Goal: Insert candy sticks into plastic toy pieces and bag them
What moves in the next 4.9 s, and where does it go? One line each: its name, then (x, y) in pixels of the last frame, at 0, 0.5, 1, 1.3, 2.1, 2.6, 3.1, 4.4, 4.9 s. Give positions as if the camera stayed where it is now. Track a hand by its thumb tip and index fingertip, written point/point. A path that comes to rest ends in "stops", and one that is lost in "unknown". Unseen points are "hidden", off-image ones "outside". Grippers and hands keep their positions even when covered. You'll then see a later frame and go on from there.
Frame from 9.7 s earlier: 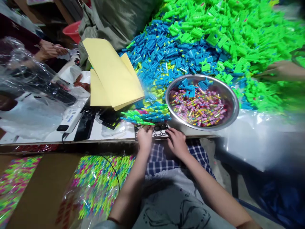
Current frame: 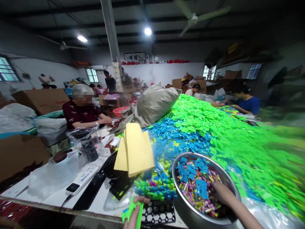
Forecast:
green plastic toy gun: (133, 211) (135, 210) (142, 195) (146, 199) (156, 202) (162, 201) (166, 208) (141, 216) (132, 221)
pink and yellow candy stick: hidden hidden (168, 209) (160, 204) (168, 218) hidden hidden outside (144, 225)
left hand: (140, 200)/(143, 200) (140, 198)/(142, 200) (139, 187)/(149, 186) (141, 187)/(154, 189) (153, 190)/(163, 192) (162, 190)/(172, 192) (165, 197)/(175, 199) (151, 224)/(153, 221) (146, 224)/(143, 221)
right hand: (217, 194)/(209, 184) (207, 181)/(206, 174) (167, 194)/(163, 184) (156, 213)/(163, 205) (162, 216)/(165, 214) (172, 223)/(169, 211) outside/(176, 221) outside unknown

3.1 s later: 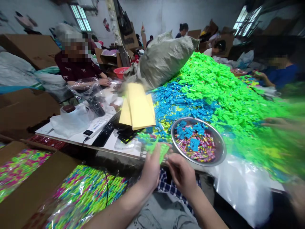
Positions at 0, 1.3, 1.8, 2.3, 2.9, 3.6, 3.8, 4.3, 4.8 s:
green plastic toy gun: (160, 150) (139, 154) (133, 156) (132, 143) (146, 147) hidden hidden hidden hidden
pink and yellow candy stick: hidden (151, 165) (142, 160) (138, 149) hidden hidden hidden hidden hidden
left hand: (160, 143)/(168, 146) (147, 159)/(149, 158) (143, 159)/(142, 157) (143, 152)/(141, 148) (152, 150)/(151, 150) stops
right hand: (170, 166)/(167, 158) (152, 176)/(154, 168) unknown

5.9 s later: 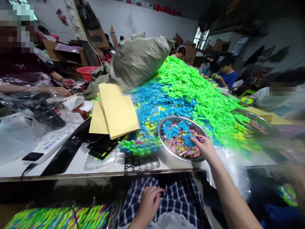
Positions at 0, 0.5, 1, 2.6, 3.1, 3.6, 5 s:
blue plastic toy gun: (189, 139) (174, 158) (154, 174) (144, 189) (143, 181) (149, 180) (154, 179)
left hand: (158, 192)/(164, 191) (163, 181)/(169, 186) (158, 172)/(157, 173) (147, 186)/(145, 194) (143, 179)/(145, 185) (152, 178)/(151, 181) (150, 182)/(150, 178)
right hand: (190, 138)/(192, 138) (183, 167)/(176, 157) (177, 181)/(175, 172) unknown

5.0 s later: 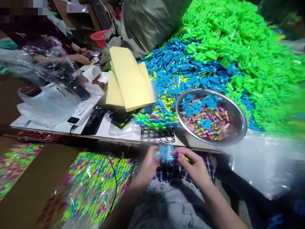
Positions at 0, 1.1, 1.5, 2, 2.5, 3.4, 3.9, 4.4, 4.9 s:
blue plastic toy gun: (165, 154) (160, 154) (166, 157) (169, 156) (172, 157) (164, 140) (128, 132) (141, 131) hidden
pink candy stick with red cap: (180, 155) (170, 161) (176, 164) (179, 165) (184, 163) (167, 152) (136, 137) hidden hidden
left hand: (161, 157)/(162, 151) (163, 153)/(164, 154) (169, 156)/(167, 160) (173, 156)/(174, 160) (178, 163)/(175, 165) (168, 158)/(167, 154) (141, 136)/(139, 134) (147, 134)/(147, 135) (148, 134)/(148, 135)
right hand: (177, 158)/(174, 155) (170, 161)/(163, 164) (178, 165)/(170, 170) (180, 165)/(170, 167) (183, 165)/(176, 164) (167, 152)/(162, 154) (167, 164)/(165, 165) (170, 168)/(168, 168) (170, 168)/(168, 169)

